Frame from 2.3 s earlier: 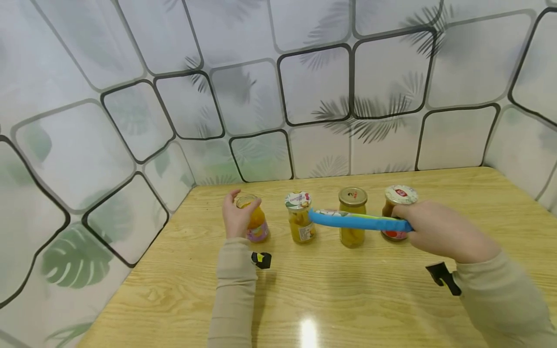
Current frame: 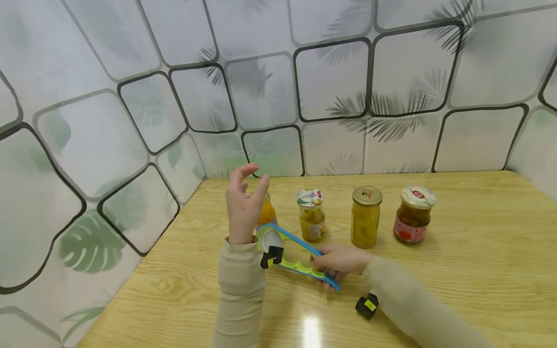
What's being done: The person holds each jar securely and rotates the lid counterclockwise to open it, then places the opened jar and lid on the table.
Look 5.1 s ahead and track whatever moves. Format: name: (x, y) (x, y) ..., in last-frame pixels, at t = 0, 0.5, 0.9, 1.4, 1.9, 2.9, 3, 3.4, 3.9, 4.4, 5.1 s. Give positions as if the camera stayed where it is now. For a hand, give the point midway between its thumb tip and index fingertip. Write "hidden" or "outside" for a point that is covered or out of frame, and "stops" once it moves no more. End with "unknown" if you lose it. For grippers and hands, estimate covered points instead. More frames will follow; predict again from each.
blue and green jar opener: (298, 256) (294, 257) (295, 257) (297, 252) (303, 237) (351, 185) (354, 182) (357, 176) (356, 177) (355, 195) (370, 165)
small white lid: (271, 241) (287, 244) stops
short jar of yellow fruit with label: (312, 219) (312, 219) (312, 219) (312, 219) (312, 219) (312, 219) (312, 219) (312, 219) (314, 220) (313, 220) (326, 227)
white fruit-print lid: (310, 197) (310, 197) (310, 197) (310, 197) (310, 197) (310, 197) (310, 197) (310, 197) (309, 199) (309, 198) (323, 206)
left hand: (264, 171) (265, 171) (265, 171) (267, 172) (266, 172) (289, 180) (295, 183) (308, 192) (311, 196) (312, 198) (325, 206)
right hand: (311, 265) (307, 266) (307, 265) (311, 259) (319, 245) (372, 207) (374, 204) (380, 198) (379, 195) (382, 207) (394, 190)

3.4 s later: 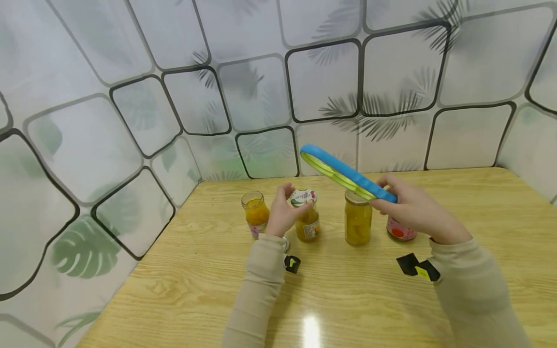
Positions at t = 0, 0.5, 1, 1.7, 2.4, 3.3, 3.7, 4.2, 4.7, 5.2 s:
blue and green jar opener: (348, 175) (347, 177) (347, 194) (361, 165) (397, 148) (348, 188) (346, 194) (345, 203) stops
short jar of yellow fruit with label: (307, 220) (307, 220) (307, 220) (319, 226) stops
white fruit-print lid: (304, 198) (302, 199) (302, 198) (316, 206) (316, 206) (314, 206) (314, 197) (319, 196) stops
left hand: (302, 193) (304, 196) (305, 198) (318, 205) (325, 212) (324, 216) (326, 206) (328, 204) stops
right hand: (370, 197) (370, 194) (374, 205) (385, 189) (396, 185) (378, 203) (376, 207) (378, 213) stops

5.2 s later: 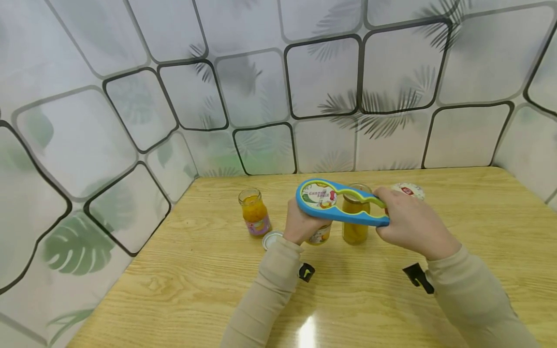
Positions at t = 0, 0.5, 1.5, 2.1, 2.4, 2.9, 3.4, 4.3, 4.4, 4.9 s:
blue and green jar opener: (344, 203) (344, 204) (344, 205) (344, 205) (345, 205) (347, 206) (347, 207) (351, 209) stops
short jar of yellow fruit with label: (319, 225) (318, 226) (320, 228) (322, 229) (323, 231) (324, 231) (325, 232) (327, 237) stops
white fruit-print lid: (319, 196) (318, 197) (320, 198) (322, 199) (322, 199) (323, 199) (324, 200) (327, 203) stops
left hand: (328, 203) (328, 203) (332, 203) (332, 203) (333, 204) (335, 204) (335, 205) (339, 210) stops
right hand: (377, 212) (380, 215) (389, 214) (390, 214) (392, 215) stops

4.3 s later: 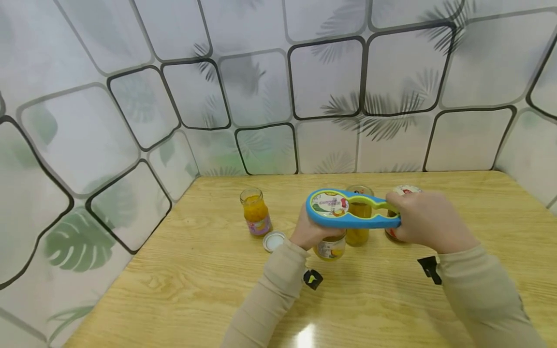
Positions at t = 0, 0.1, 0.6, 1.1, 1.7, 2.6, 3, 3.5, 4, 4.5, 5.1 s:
blue and green jar opener: (353, 210) (354, 210) (354, 212) (355, 214) (355, 218) (359, 222) (362, 223) (362, 222) (361, 214) (362, 213) (364, 207)
short jar of yellow fruit with label: (329, 238) (329, 238) (329, 241) (328, 245) (328, 249) (330, 254) (333, 256) (332, 255) (332, 246) (333, 245) (331, 237)
white fruit-print lid: (329, 204) (329, 204) (330, 207) (330, 210) (330, 214) (333, 218) (334, 219) (335, 217) (334, 210) (335, 208) (339, 201)
left hand: (341, 212) (341, 211) (340, 214) (340, 219) (341, 223) (348, 236) (351, 240) (351, 237) (344, 224) (348, 220) (344, 214)

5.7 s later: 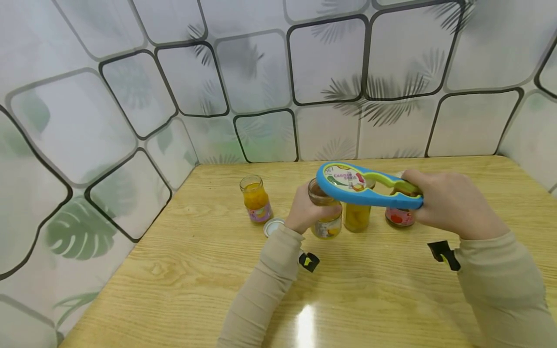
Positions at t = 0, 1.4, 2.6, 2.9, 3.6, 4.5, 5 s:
blue and green jar opener: (370, 188) (368, 187) (369, 189) (369, 189) (350, 213) (344, 234) (341, 239)
short jar of yellow fruit with label: (326, 211) (313, 207) (314, 207) (314, 207) (310, 200) stops
white fruit-print lid: (345, 178) (344, 177) (344, 177) (345, 177) (322, 205) (316, 229) (312, 234)
left hand: (339, 195) (323, 195) (317, 197) (315, 199) (308, 192) stops
right hand: (407, 199) (407, 201) (408, 203) (406, 204) (386, 219) (367, 248) (361, 251)

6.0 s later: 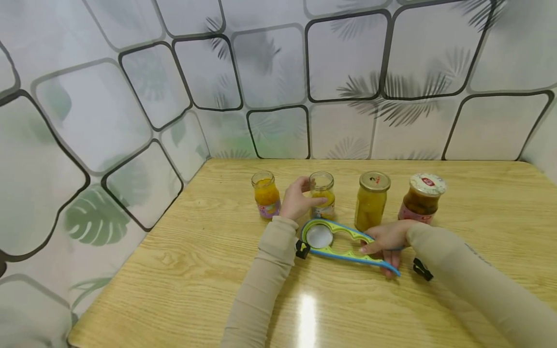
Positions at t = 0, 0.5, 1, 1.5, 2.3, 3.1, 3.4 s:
blue and green jar opener: (346, 244) (346, 243) (359, 235) (361, 190) (377, 174) (383, 169) (390, 161)
right hand: (362, 250) (361, 249) (381, 243) (388, 215) (403, 202) (407, 198) (410, 192)

